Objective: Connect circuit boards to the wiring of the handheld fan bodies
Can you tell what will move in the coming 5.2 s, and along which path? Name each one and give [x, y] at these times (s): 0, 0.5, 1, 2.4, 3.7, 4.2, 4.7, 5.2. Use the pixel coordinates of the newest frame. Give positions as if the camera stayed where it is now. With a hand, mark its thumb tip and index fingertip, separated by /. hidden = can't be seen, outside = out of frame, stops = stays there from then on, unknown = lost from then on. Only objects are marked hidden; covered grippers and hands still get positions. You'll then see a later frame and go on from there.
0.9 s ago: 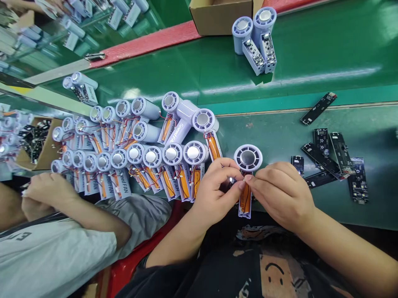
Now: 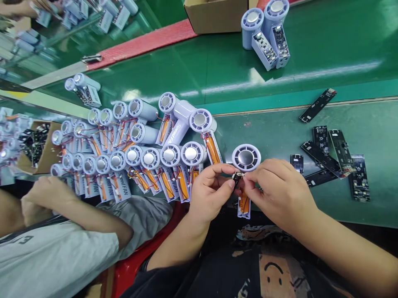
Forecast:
lilac handheld fan body: [246, 172] [246, 172] [246, 172] [246, 172] [246, 172] [246, 172] [259, 141] [254, 147]
black circuit board: [236, 178] [238, 180] [232, 182] [232, 179] [237, 176] [257, 176] [276, 176] [274, 184]
left hand: [237, 179]/[232, 174] [239, 183]/[243, 178] [232, 170]/[235, 168] [238, 177]/[240, 177] [240, 183]/[245, 169] [231, 182]/[241, 158] [253, 155]/[265, 153] [248, 160]/[260, 157]
right hand: [247, 176]/[249, 185] [246, 176]/[246, 183] [244, 192]/[237, 191] [247, 175]/[245, 180] [247, 163]/[252, 162] [253, 182]/[257, 187] [265, 169]/[264, 179] [261, 180]/[262, 182]

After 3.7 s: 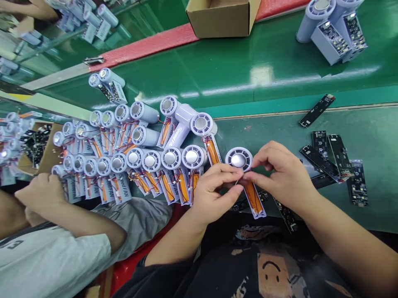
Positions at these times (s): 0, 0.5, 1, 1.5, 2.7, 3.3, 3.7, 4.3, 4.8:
lilac handheld fan body: [244, 174] [244, 174] [259, 145] [254, 152] [244, 152] [246, 153] [244, 150] [264, 164] [267, 170]
black circuit board: [238, 180] [257, 180] [276, 181] [274, 189] [260, 172] [263, 169] [265, 161] [280, 168] [289, 172]
left hand: [240, 187]/[245, 174] [231, 186]/[242, 162] [253, 159]/[265, 157] [248, 164]/[260, 161] [238, 153]/[235, 146] [243, 161]/[247, 162] [240, 153]/[237, 154] [253, 164]/[258, 140] [258, 165]/[257, 168]
right hand: [247, 167]/[252, 167] [253, 186]/[257, 191] [265, 174]/[264, 183] [260, 185]/[262, 187] [254, 168]/[255, 178] [257, 166]/[259, 176] [258, 160]/[259, 166] [276, 169]/[276, 166] [279, 175]/[272, 169]

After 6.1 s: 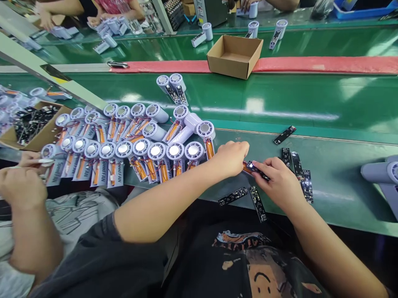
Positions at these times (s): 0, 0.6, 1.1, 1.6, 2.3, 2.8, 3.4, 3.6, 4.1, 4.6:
lilac handheld fan body: [246, 167] [244, 167] [242, 167] [237, 172] [239, 171] [242, 173] [244, 175] [244, 173] [242, 174] [247, 171]
black circuit board: [258, 171] [256, 173] [250, 170] [245, 175] [245, 175] [250, 176] [249, 176] [247, 174] [247, 173] [251, 168]
left hand: [237, 162]/[244, 159] [239, 169]/[239, 170] [237, 166]/[243, 165] [232, 176]/[241, 159] [235, 174]/[242, 160] [236, 172]/[242, 170] [238, 173]/[241, 176] [237, 169]/[240, 173] [240, 183]/[243, 173] [234, 177]/[230, 178]
right hand: [255, 172]/[250, 163] [256, 173]/[251, 165] [254, 173]/[250, 165] [247, 177]/[243, 170] [248, 177]/[242, 169] [250, 177]/[244, 169] [252, 178]/[246, 170] [251, 177]/[246, 169] [253, 175]/[246, 168] [252, 173]/[243, 166]

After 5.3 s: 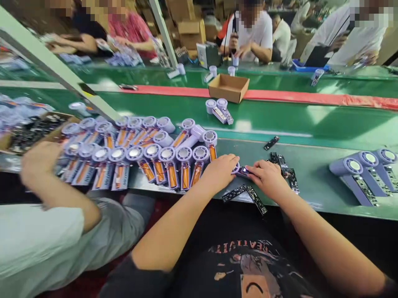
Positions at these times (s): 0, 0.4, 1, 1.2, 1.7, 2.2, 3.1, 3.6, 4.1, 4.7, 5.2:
lilac handheld fan body: [239, 171] [237, 173] [238, 173] [239, 171] [239, 173] [243, 154] [293, 182] hidden hidden [317, 156] [317, 156]
black circuit board: [246, 172] [245, 177] [244, 179] [246, 178] [241, 177] [252, 165] [289, 205] hidden hidden [323, 168] [323, 168]
lilac handheld fan body: [200, 161] [200, 161] [200, 161] [200, 161] [200, 161] [200, 161] [200, 161] [200, 161] [200, 161] [234, 166] [256, 165]
black circuit board: [234, 194] [234, 194] [234, 194] [234, 194] [234, 194] [234, 194] [234, 194] [234, 194] [234, 194] [281, 171] [246, 198]
left hand: [232, 173]/[238, 157] [233, 173]/[240, 158] [236, 170]/[241, 166] [237, 169]/[240, 169] [234, 175]/[243, 164] [248, 155]/[233, 138] [306, 176]/[299, 171] [260, 198]/[262, 181] [215, 175]/[222, 172] [251, 175]/[256, 177] [249, 191]/[249, 185]
right hand: [250, 173]/[244, 167] [246, 174]/[240, 171] [245, 176]/[241, 168] [247, 174]/[245, 168] [242, 175]/[240, 171] [251, 159]/[252, 150] [295, 189]/[287, 178] unknown

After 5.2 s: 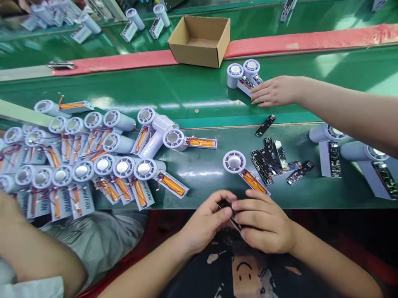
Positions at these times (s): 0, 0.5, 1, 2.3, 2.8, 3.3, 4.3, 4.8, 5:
black circuit board: [230, 214] [242, 175] [222, 182] [217, 182] [216, 190] [221, 188] [219, 184] stops
left hand: [231, 213]/[232, 200] [238, 178]/[240, 176] [228, 187]/[230, 181] [209, 191]/[216, 183] [217, 193]/[222, 178] [214, 192]/[224, 180] [217, 189]/[224, 176] [213, 191]/[222, 176] [213, 191]/[223, 176]
right hand: [247, 231]/[246, 243] [244, 175]/[241, 178] [238, 180]/[234, 184] [237, 182]/[231, 183] [233, 179]/[233, 187] [230, 180]/[233, 192] [228, 178]/[228, 182] [229, 178]/[230, 185] [228, 178]/[230, 185]

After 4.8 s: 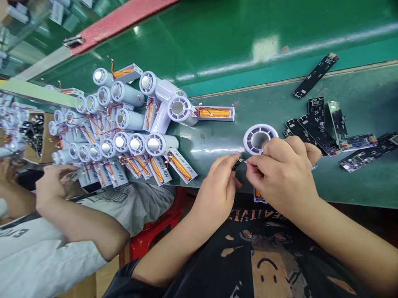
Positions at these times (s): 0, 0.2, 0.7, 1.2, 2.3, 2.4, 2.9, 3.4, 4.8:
black circuit board: [237, 164] [237, 164] [239, 165] [239, 172] [239, 167] [238, 167] [238, 172] [238, 160] [240, 168]
left hand: [229, 173]/[242, 156] [230, 173]/[242, 156] [234, 175]/[245, 156] [234, 177]/[251, 159] [249, 160]/[253, 160] [250, 159]/[254, 159] [247, 169]/[252, 168] [249, 167]/[239, 155] [246, 172]/[253, 162]
right hand: [250, 159]/[252, 168] [250, 159]/[252, 168] [252, 157]/[253, 168] [274, 168]/[267, 160] [291, 149]/[283, 151] [287, 155]/[279, 156] [262, 169]/[256, 172] [260, 166]/[253, 166] [261, 165]/[268, 152]

